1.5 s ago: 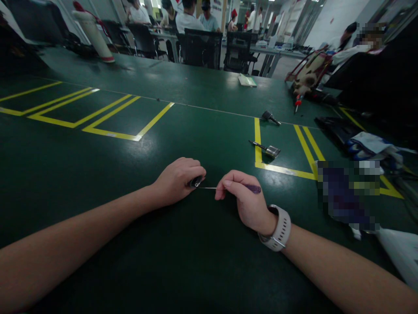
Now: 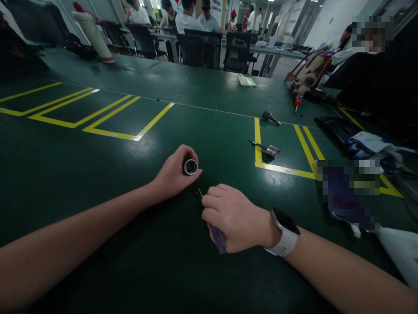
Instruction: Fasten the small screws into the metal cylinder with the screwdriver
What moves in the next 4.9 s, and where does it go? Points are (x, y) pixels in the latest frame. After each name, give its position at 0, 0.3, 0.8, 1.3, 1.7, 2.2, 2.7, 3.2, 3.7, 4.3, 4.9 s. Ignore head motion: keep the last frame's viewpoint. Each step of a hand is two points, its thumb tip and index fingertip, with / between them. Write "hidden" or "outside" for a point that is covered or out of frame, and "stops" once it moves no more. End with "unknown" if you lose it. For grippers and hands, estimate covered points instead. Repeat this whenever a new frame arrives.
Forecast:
dark metal cylinder: (190, 167) (190, 168) (191, 173) (194, 179) (191, 175) (192, 173) (193, 176) stops
purple-handled screwdriver: (213, 225) (219, 219) (221, 203) (230, 186) (241, 177) (226, 191) (227, 182) (227, 184) (224, 192) (228, 186) (223, 179)
left hand: (201, 170)/(195, 161) (204, 173)/(199, 169) (204, 177)/(200, 175) (204, 184)/(206, 182) (204, 180)/(201, 179) (202, 177)/(200, 172) (201, 177)/(199, 179) (201, 177)/(198, 180) (199, 177)/(199, 181) (199, 178)/(199, 181) (196, 175)/(196, 179)
right hand: (210, 234)/(212, 224) (211, 224)/(214, 221) (214, 206)/(210, 205) (222, 188)/(221, 191) (229, 177)/(230, 176) (217, 190)/(212, 195) (220, 179)/(214, 186) (217, 183)/(211, 190) (214, 191)/(208, 195) (218, 183)/(211, 189) (223, 176)/(219, 181)

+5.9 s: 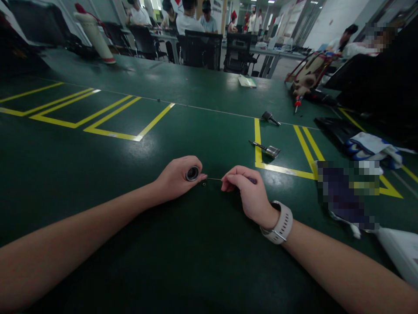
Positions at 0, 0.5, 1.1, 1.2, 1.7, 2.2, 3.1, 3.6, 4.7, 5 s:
dark metal cylinder: (192, 174) (192, 174) (192, 173) (192, 173) (192, 173) (194, 178) (195, 181) (194, 178) (174, 142) (160, 146)
purple-handled screwdriver: (233, 181) (244, 174) (219, 195) (221, 196) (220, 192) (219, 199) (225, 180) (231, 180) (200, 177) (186, 216)
left hand: (205, 176)/(198, 176) (206, 178)/(197, 177) (204, 175)/(197, 176) (204, 175)/(197, 176) (203, 174)/(197, 175) (197, 177)/(198, 179) (197, 178)/(198, 182) (193, 175)/(195, 178) (199, 146)/(189, 147) (181, 151)/(180, 144)
right hand: (227, 176)/(223, 184) (242, 170)/(238, 175) (213, 200)/(205, 199) (213, 201)/(206, 201) (212, 194)/(204, 197) (210, 199)/(203, 201) (220, 177)/(214, 183) (224, 175)/(221, 182) (194, 183)/(190, 177) (191, 225)/(173, 223)

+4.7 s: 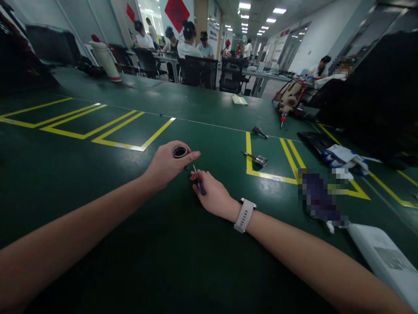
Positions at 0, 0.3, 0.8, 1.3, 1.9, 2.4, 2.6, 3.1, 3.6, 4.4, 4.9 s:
dark metal cylinder: (180, 152) (171, 154) (173, 188) (196, 211) (212, 215) (221, 214) (222, 215) (223, 219) (223, 223) (228, 236) (229, 239)
purple-handled screwdriver: (199, 181) (187, 214) (214, 265) (245, 288) (259, 247) (265, 252) (263, 249) (252, 254) (272, 254) (257, 281) (264, 285)
left hand: (200, 155)/(192, 156) (187, 158)/(185, 153) (177, 191)/(180, 187) (198, 210)/(200, 207) (216, 219)/(217, 210) (220, 220)/(224, 207) (221, 221)/(225, 207) (225, 225)/(227, 210) (223, 227)/(228, 212) (232, 243)/(234, 226) (234, 242)/(234, 228)
right hand: (194, 187)/(191, 182) (191, 223)/(176, 220) (210, 275)/(202, 279) (238, 295)/(224, 294) (256, 242)/(250, 239) (252, 255)/(255, 247) (246, 251)/(252, 250) (236, 260)/(241, 265) (266, 252)/(264, 245) (241, 275)/(233, 270) (243, 277)/(238, 274)

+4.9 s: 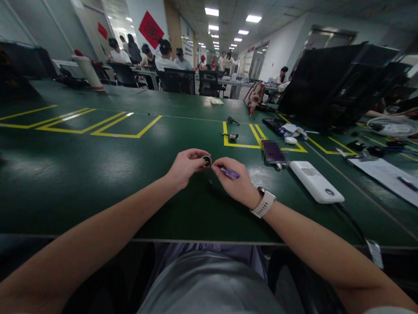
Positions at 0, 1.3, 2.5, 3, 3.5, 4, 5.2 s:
purple-handled screwdriver: (225, 171) (227, 165) (232, 164) (225, 163) (225, 165) (229, 166) (225, 171)
left hand: (210, 162)/(209, 156) (206, 159)/(205, 152) (207, 159)/(205, 153) (203, 157)/(201, 152) (204, 157)/(202, 152) (205, 158)/(205, 151) (210, 161)/(211, 157)
right hand: (214, 169)/(212, 170) (216, 167)/(217, 171) (219, 161)/(218, 164) (215, 162)/(217, 169) (214, 166)/(215, 172) (217, 164)/(214, 167) (214, 169)/(210, 171)

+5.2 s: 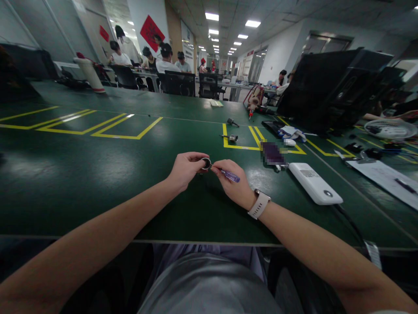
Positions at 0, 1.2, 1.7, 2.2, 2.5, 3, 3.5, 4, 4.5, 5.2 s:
dark metal cylinder: (206, 163) (198, 151) (205, 158) (208, 161) (206, 162) (204, 162) (203, 160) (203, 165) (203, 167) (204, 169)
left hand: (210, 162)/(211, 158) (199, 154)/(199, 147) (206, 158)/(204, 153) (211, 162)/(210, 156) (210, 161)/(210, 157) (208, 160)/(208, 156) (210, 168)/(207, 157) (214, 174)/(208, 164) (208, 171)/(206, 169) (210, 170)/(208, 170)
right hand: (214, 171)/(209, 172) (213, 170)/(212, 177) (218, 164)/(214, 168) (216, 166)/(212, 168) (215, 167)/(211, 170) (216, 167)/(213, 171) (216, 166)/(213, 164) (222, 165)/(221, 166) (214, 174)/(217, 176) (223, 162)/(225, 165)

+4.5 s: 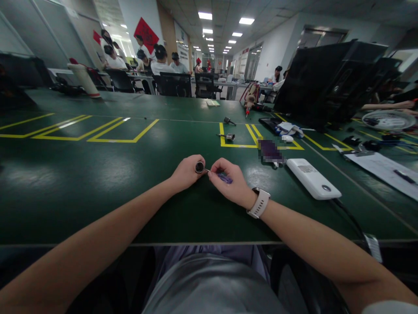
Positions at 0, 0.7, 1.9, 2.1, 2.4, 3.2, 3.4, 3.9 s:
dark metal cylinder: (199, 167) (201, 169) (194, 157) stops
purple-handled screwdriver: (220, 175) (223, 166) (215, 150) stops
left hand: (205, 171)/(203, 169) (207, 170)/(205, 170) (200, 158)/(197, 159) stops
right hand: (210, 174)/(213, 176) (218, 161)/(221, 165) (210, 147)/(211, 150) (209, 146)/(208, 151) (210, 148)/(209, 153) (214, 147)/(214, 150) (217, 145)/(217, 149) (214, 147)/(212, 150)

